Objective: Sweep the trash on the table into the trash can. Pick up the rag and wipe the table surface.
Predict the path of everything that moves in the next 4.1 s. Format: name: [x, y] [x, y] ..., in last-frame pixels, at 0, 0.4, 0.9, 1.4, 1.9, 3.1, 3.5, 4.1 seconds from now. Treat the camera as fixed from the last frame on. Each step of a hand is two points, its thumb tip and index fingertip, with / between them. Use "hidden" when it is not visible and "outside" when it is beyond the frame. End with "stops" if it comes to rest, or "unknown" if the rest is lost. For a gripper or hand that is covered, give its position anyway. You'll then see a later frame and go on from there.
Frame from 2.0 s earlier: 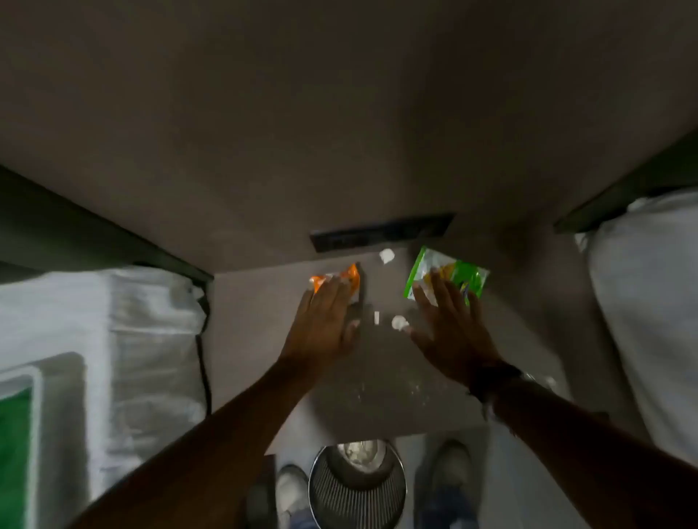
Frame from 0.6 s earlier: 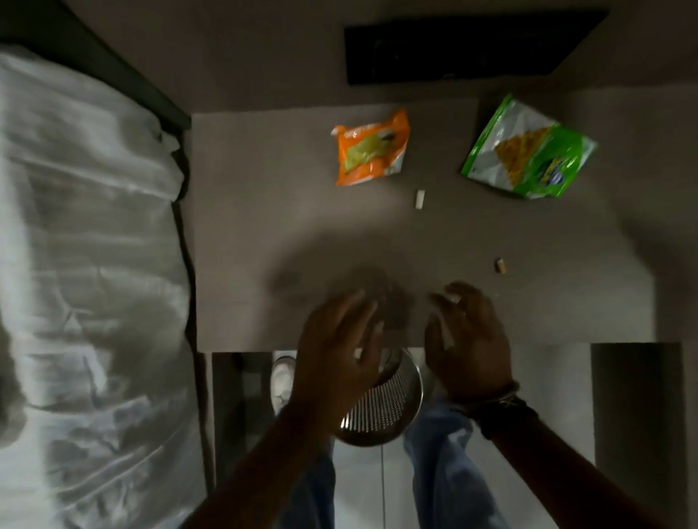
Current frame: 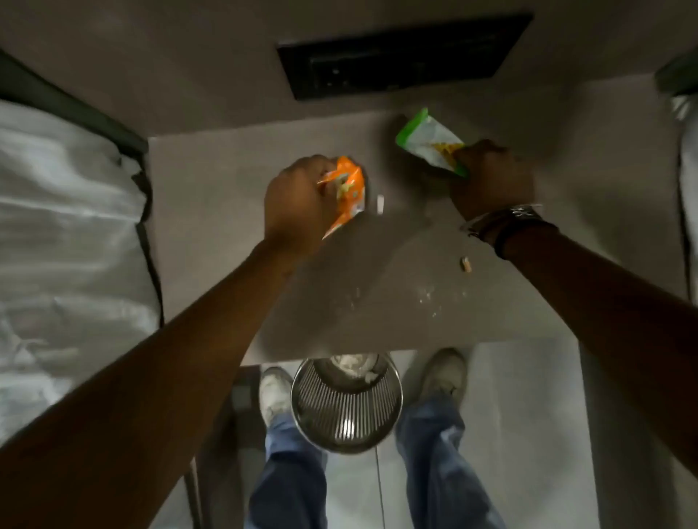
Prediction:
orange snack packet: [345, 193] [318, 451] hidden hidden hidden hidden hidden hidden
green snack packet: [434, 144] [347, 415] [350, 369] stops
green rag: hidden hidden hidden hidden hidden outside hidden [547, 311]
left hand: [336, 177]/[332, 168] [309, 417]/[315, 420] [341, 340]/[340, 331] [385, 191]/[372, 186] [373, 285]/[373, 291] outside outside [402, 404]/[405, 393]
right hand: [447, 171]/[456, 152] [349, 433]/[357, 459] [400, 321]/[411, 326] [462, 268]/[464, 270] [398, 310]/[400, 315] outside outside [565, 282]/[557, 275]

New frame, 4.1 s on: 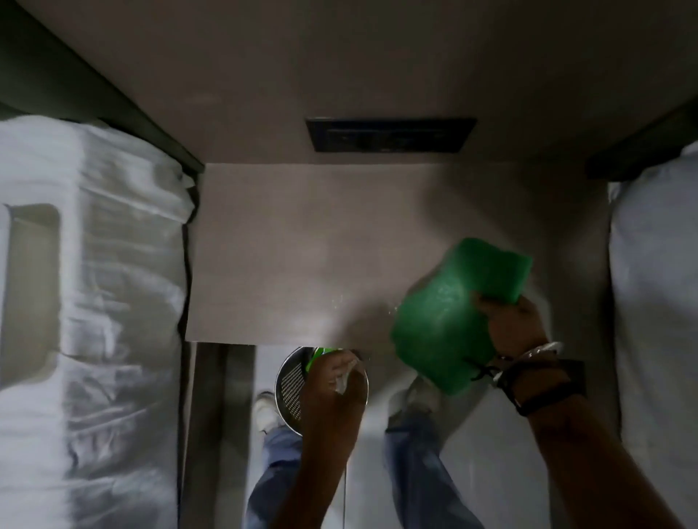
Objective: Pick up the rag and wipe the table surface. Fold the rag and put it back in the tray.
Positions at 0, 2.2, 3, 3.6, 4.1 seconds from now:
green rag: [456, 314] [389, 307] [251, 399] hidden hidden
metal mesh trash can: [311, 390] [316, 383] [328, 374] stops
left hand: [353, 372]/[353, 359] [293, 428]/[286, 417] [239, 393]/[261, 401] unknown
right hand: [478, 300]/[475, 295] [380, 337]/[390, 309] [262, 427]/[267, 392] unknown

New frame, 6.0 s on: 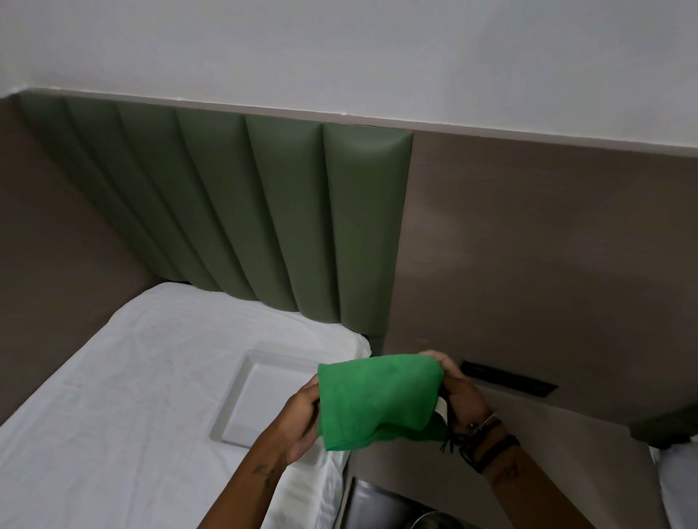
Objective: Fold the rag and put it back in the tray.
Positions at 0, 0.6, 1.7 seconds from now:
green rag: [381, 400] [332, 432] [301, 411]
left hand: [332, 384]/[353, 379] [301, 420]/[303, 412] [310, 451]/[301, 431]
right hand: [428, 374]/[420, 364] [351, 429]/[357, 420] [320, 401]/[314, 393]

